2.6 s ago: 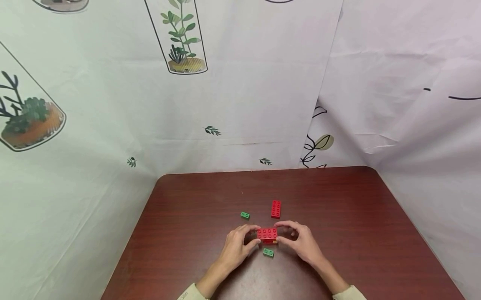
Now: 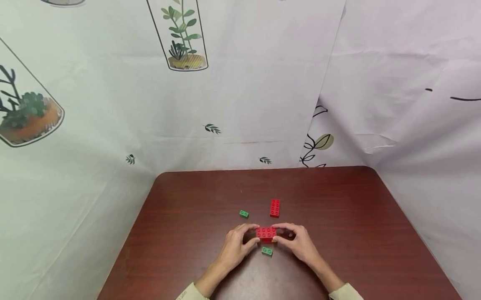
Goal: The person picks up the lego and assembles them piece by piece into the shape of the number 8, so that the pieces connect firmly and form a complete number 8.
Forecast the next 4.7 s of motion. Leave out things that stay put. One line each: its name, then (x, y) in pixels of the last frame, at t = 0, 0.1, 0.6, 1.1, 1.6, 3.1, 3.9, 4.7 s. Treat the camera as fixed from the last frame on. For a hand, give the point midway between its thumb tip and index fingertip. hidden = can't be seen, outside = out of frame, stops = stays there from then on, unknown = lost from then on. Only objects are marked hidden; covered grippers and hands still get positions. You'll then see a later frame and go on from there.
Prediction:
small green lego brick: (243, 214) (243, 214) (243, 214) (243, 214) (243, 214) (245, 216) (248, 218) (253, 222)
left hand: (256, 236) (257, 237) (256, 236) (253, 234) (240, 215) (243, 217) (246, 221) (250, 224)

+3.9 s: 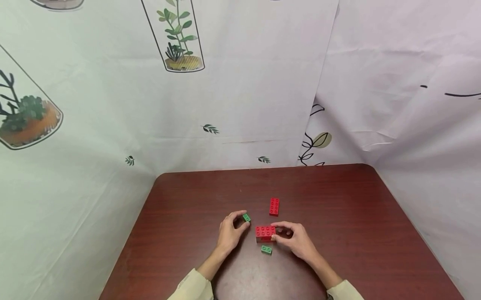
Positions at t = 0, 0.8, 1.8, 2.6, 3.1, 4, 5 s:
small green lego brick: (247, 217) (251, 221) (258, 228) stops
left hand: (244, 220) (249, 223) (255, 231) stops
right hand: (268, 235) (268, 235) (269, 234) (268, 234) (268, 235) (268, 236) (272, 247)

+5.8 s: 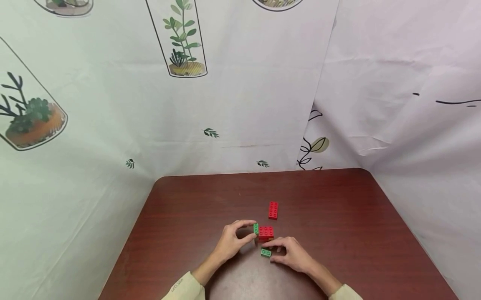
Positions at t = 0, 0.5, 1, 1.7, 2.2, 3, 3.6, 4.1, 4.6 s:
small green lego brick: (266, 253) (266, 253) (266, 254) (269, 256) (274, 249) (274, 226) (271, 226) stops
right hand: (263, 258) (262, 259) (262, 260) (265, 262) (270, 254) (269, 229) (266, 232) stops

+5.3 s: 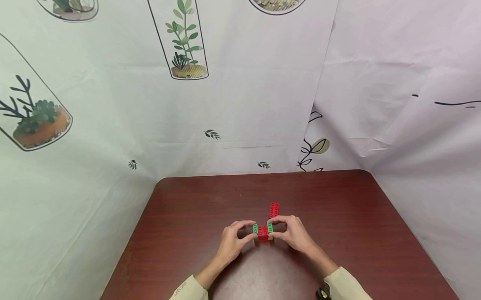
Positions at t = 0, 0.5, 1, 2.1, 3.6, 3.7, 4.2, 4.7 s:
right hand: (265, 232) (265, 232) (265, 233) (265, 232) (277, 210) (276, 210) (272, 210) (270, 212)

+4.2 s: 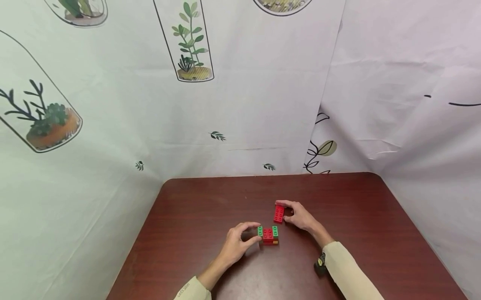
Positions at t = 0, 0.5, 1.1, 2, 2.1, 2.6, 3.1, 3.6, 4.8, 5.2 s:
red rectangular lego brick: (279, 214) (276, 216) (275, 220) (275, 218) (274, 218) (268, 224) (267, 228) stops
right hand: (277, 213) (275, 215) (277, 221) (276, 219) (275, 220) (270, 227) (269, 231) (269, 232) stops

